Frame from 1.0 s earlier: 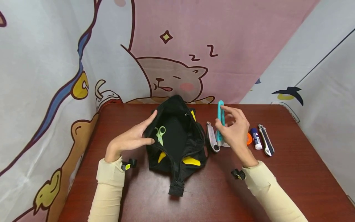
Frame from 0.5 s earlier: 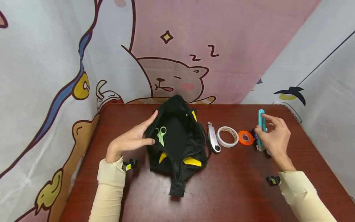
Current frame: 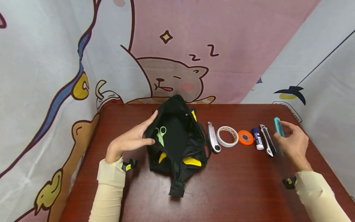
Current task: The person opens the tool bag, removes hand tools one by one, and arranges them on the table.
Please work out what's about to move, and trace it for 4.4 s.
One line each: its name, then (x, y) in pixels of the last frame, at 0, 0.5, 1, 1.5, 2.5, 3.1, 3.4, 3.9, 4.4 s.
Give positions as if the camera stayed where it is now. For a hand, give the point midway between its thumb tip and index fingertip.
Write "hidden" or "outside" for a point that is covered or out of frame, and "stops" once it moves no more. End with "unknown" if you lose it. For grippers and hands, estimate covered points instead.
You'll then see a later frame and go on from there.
teal utility knife: (280, 133) (280, 141) stops
right hand: (284, 128) (284, 133) (282, 133) (282, 133) (258, 109) (199, 109) (184, 113) (171, 117) (165, 130)

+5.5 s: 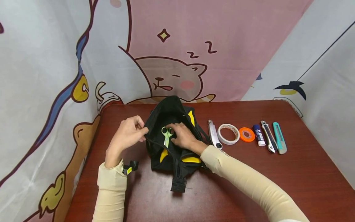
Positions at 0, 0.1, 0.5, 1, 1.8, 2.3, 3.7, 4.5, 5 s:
light green scissors: (167, 138) (168, 139) (169, 140) (169, 140) (171, 140) (172, 139) (191, 123) (248, 119) (281, 124)
right hand: (172, 134) (173, 133) (173, 132) (173, 133) (175, 137) (177, 137) (204, 116) (261, 118) (293, 125)

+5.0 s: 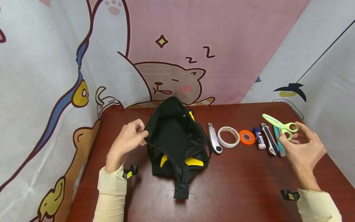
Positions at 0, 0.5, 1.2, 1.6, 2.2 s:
light green scissors: (281, 126) (298, 128) (298, 140) (295, 141) (293, 140)
right hand: (293, 127) (309, 134) (311, 150) (309, 154) (302, 152)

